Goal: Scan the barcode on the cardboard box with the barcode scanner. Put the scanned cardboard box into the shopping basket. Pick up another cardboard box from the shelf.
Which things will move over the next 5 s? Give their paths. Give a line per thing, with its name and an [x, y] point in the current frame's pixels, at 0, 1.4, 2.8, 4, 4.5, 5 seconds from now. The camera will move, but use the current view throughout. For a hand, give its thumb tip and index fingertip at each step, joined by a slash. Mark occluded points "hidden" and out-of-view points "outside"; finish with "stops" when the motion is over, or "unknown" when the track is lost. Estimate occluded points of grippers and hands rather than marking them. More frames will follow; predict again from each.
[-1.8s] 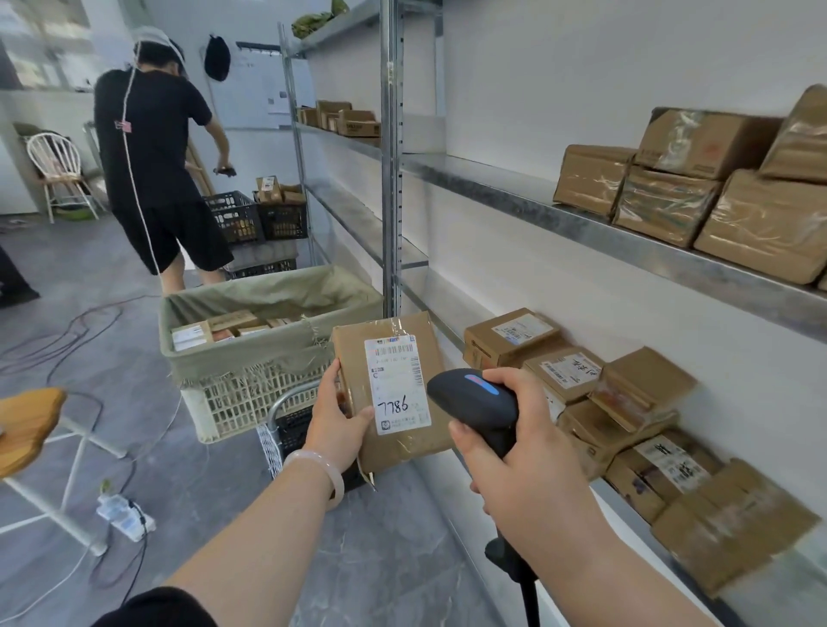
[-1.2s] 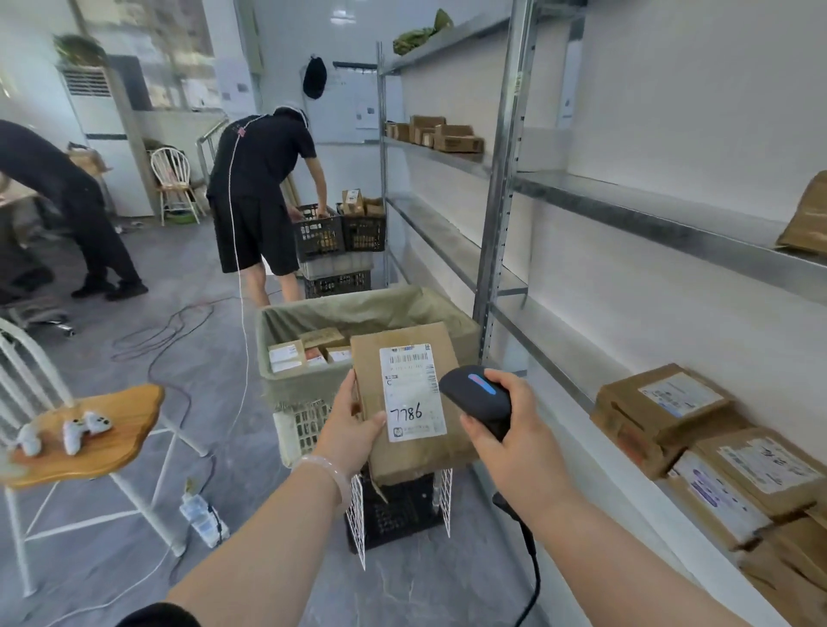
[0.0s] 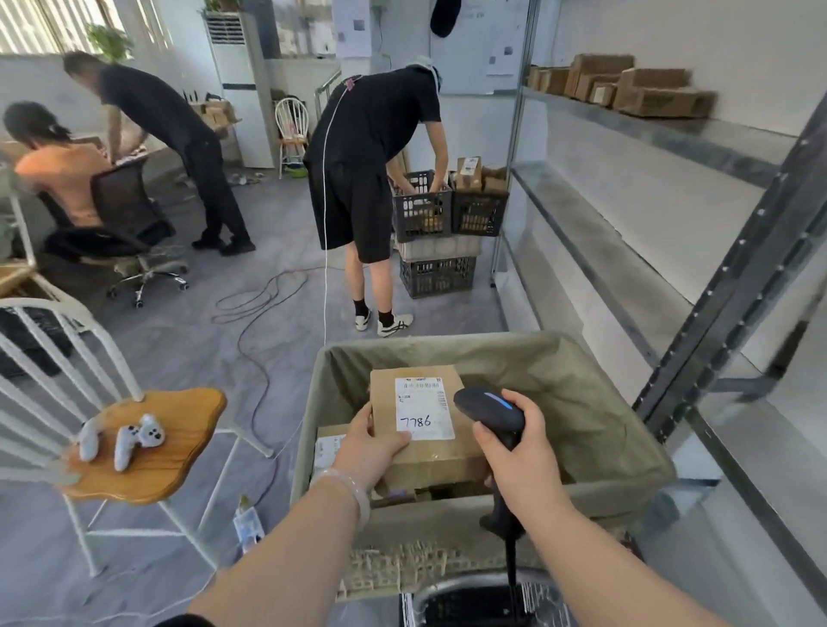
black barcode scanner: [491, 414] outside hidden hidden hidden hidden
left hand: [408, 431]/[384, 401] outside unknown
right hand: [476, 425]/[501, 394] outside unknown

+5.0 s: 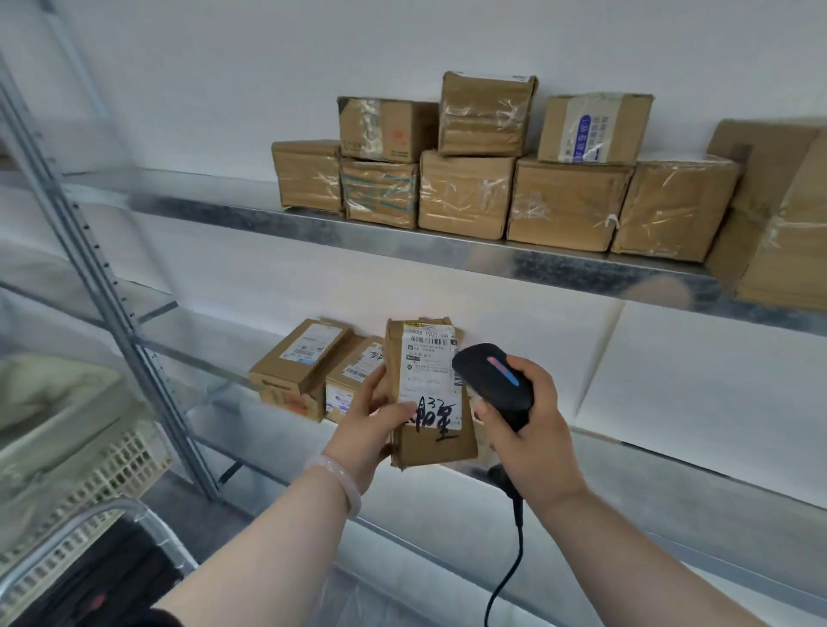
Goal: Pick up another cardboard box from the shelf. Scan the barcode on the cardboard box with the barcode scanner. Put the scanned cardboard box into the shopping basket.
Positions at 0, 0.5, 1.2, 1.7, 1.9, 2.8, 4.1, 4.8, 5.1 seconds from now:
black barcode scanner: [494, 379] [338, 411] [5, 492] outside outside outside outside [265, 347] [451, 376]
cardboard box marked A32: [429, 392] [286, 439] outside outside outside outside outside hidden hidden
left hand: [414, 408]/[394, 369] [274, 461]/[240, 421] outside outside outside outside outside [265, 362]/[263, 303] [429, 398]/[427, 331]
right hand: [480, 406]/[505, 366] [330, 441]/[343, 392] outside/[5, 466] outside outside outside outside [262, 367]/[264, 325] [441, 398]/[456, 353]

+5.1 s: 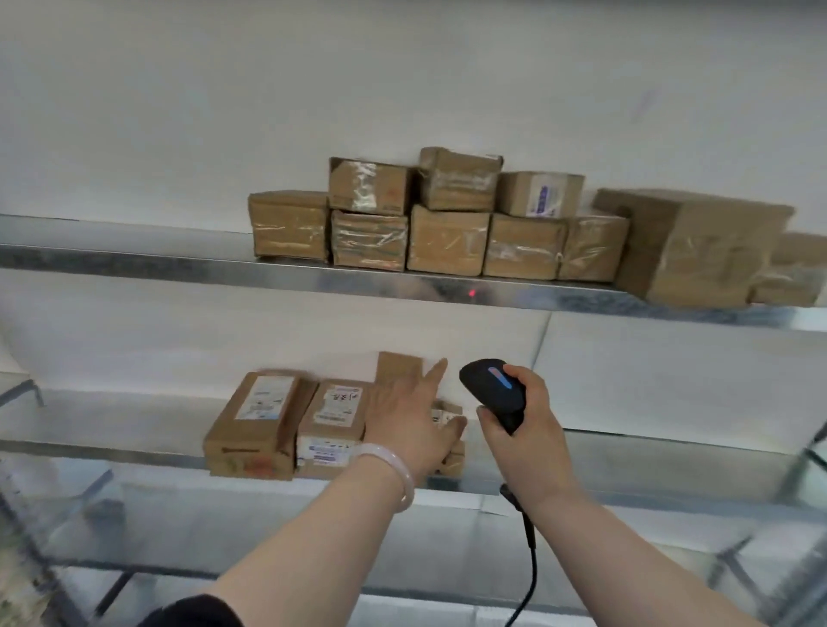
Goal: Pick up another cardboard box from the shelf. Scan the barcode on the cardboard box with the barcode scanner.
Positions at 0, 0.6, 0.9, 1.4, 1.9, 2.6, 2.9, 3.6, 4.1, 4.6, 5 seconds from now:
black barcode scanner: [494, 388] [716, 315] outside outside outside outside outside outside outside [622, 483] [376, 529]
cardboard box with printed white label: [791, 269] [791, 269] [791, 269] [791, 269] [802, 250] [778, 256] outside outside [703, 442] [509, 486] [255, 548]
left hand: [462, 414]/[442, 358] [661, 334]/[643, 268] [810, 335]/[782, 267] outside/[784, 237] outside/[766, 222] [791, 227]/[734, 236] outside outside [719, 502]/[662, 435] [522, 533]/[456, 484] [263, 623]/[170, 566]
right hand: [480, 410]/[503, 367] [684, 340]/[739, 293] outside outside outside outside outside outside outside [602, 518]/[638, 463] [363, 570]/[385, 498]

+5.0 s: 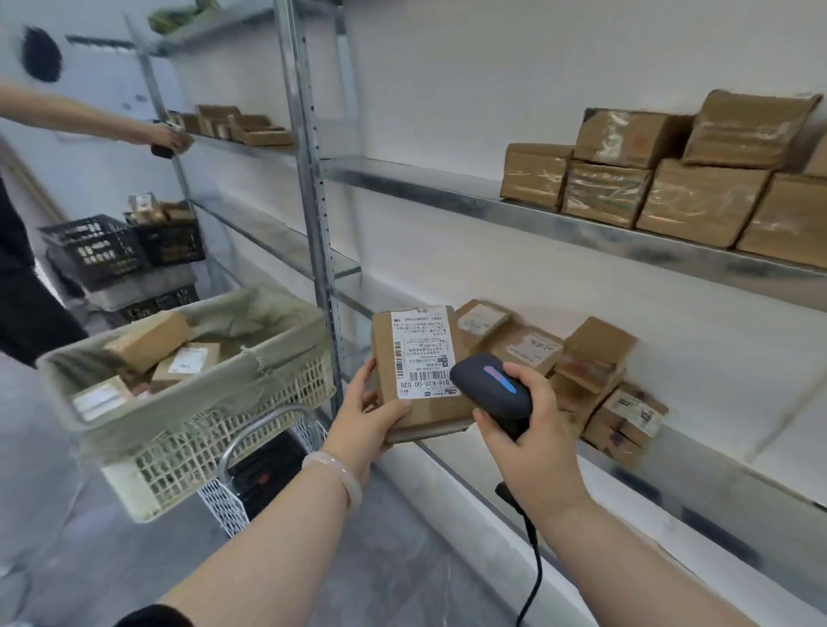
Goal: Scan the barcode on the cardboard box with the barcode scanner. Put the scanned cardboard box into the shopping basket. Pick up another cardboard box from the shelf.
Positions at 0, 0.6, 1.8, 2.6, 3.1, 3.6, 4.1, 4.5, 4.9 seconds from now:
black barcode scanner: [491, 389] [300, 357] [281, 285] [250, 291] [360, 270] [549, 321] [822, 343] outside outside
cardboard box with printed white label: [421, 370] [257, 342] [239, 296] [227, 324] hidden hidden hidden hidden hidden
left hand: [411, 405]/[381, 355] [256, 372]/[219, 339] [238, 310]/[214, 298] [225, 310]/[206, 300] [345, 283]/[343, 256] [513, 331]/[523, 288] [715, 335]/[740, 260] outside outside
right hand: [475, 414]/[502, 367] [290, 382]/[304, 343] [275, 297]/[282, 274] [243, 302]/[251, 282] [354, 284]/[362, 260] [533, 331]/[561, 307] [779, 365]/outside outside outside

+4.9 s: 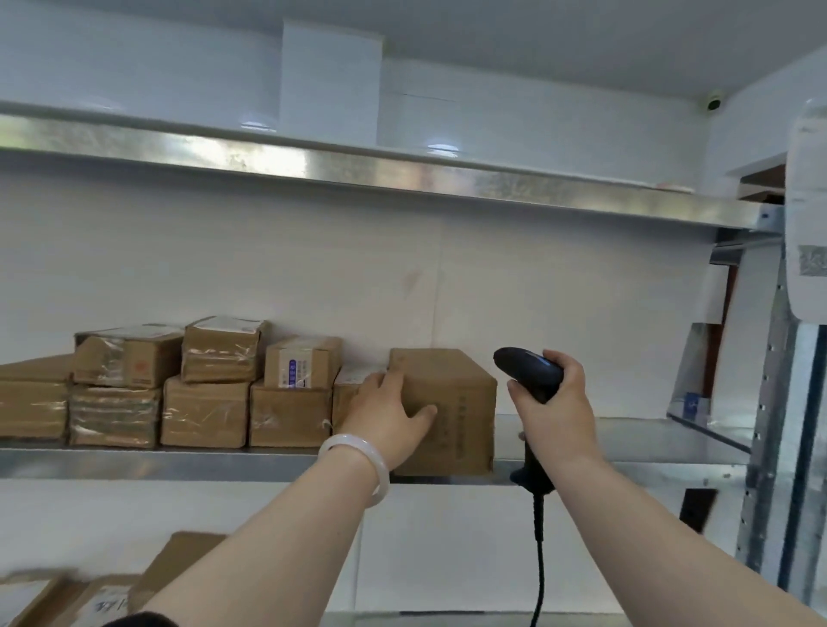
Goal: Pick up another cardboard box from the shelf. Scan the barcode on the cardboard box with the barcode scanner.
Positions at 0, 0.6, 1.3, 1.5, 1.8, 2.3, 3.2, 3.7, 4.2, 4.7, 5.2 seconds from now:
black barcode scanner: [529, 370] [541, 371] [507, 522] [493, 575] [536, 577] outside outside outside outside outside hidden
large cardboard box with green print: [443, 407] [458, 403] [437, 431] [416, 459] [402, 519] [371, 574] [339, 619] outside outside outside hidden
left hand: [432, 400]/[403, 357] [455, 390]/[426, 364] [450, 543]/[365, 435] [432, 603]/[345, 482] outside/[320, 538] outside/[303, 621] outside outside outside outside unknown
right hand: [512, 379]/[541, 352] [519, 367]/[554, 352] [451, 553]/[540, 493] [447, 610]/[520, 537] [506, 589]/[557, 545] outside outside outside outside outside unknown

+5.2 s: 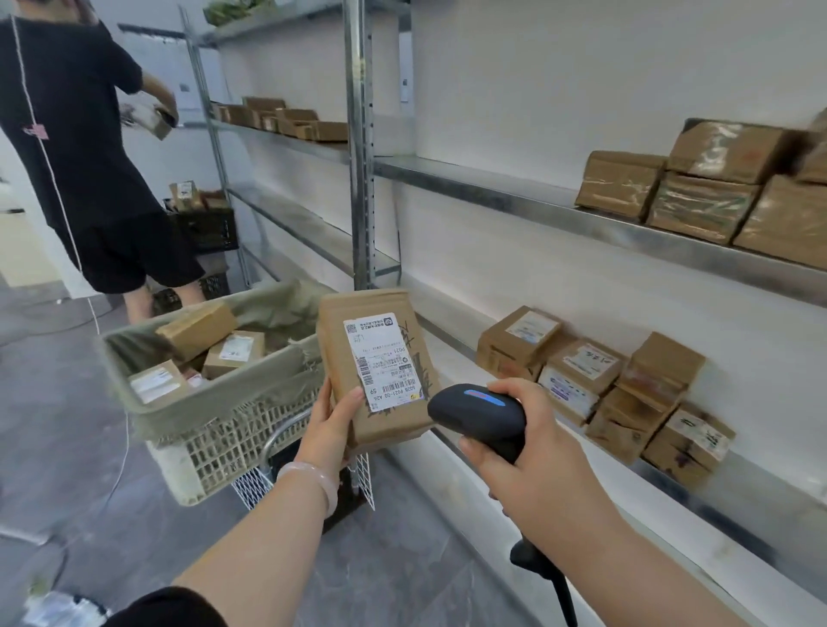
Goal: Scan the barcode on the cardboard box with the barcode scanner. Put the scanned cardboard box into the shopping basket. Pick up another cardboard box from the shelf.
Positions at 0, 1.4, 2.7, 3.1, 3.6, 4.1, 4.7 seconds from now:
black barcode scanner: [478, 415] [307, 263] [517, 316] [673, 382] [722, 378] [707, 368] [785, 392]
large cardboard box with green print: [376, 368] [271, 266] [314, 283] hidden hidden hidden hidden
small plain cardboard box: [662, 368] [662, 368] [662, 368] [662, 368] [662, 368] [662, 365] [714, 370]
left hand: [357, 388]/[332, 373] [262, 271]/[242, 279] [495, 326]/[507, 291] [621, 377]/[627, 337] [658, 375]/[650, 342] [662, 363]/[652, 343] [712, 367]/[697, 344]
right hand: [465, 442]/[487, 397] [298, 271]/[310, 253] [505, 327]/[526, 303] [650, 397]/[687, 368] [695, 385]/[741, 371] [686, 371]/[727, 364] [757, 393]/[812, 386]

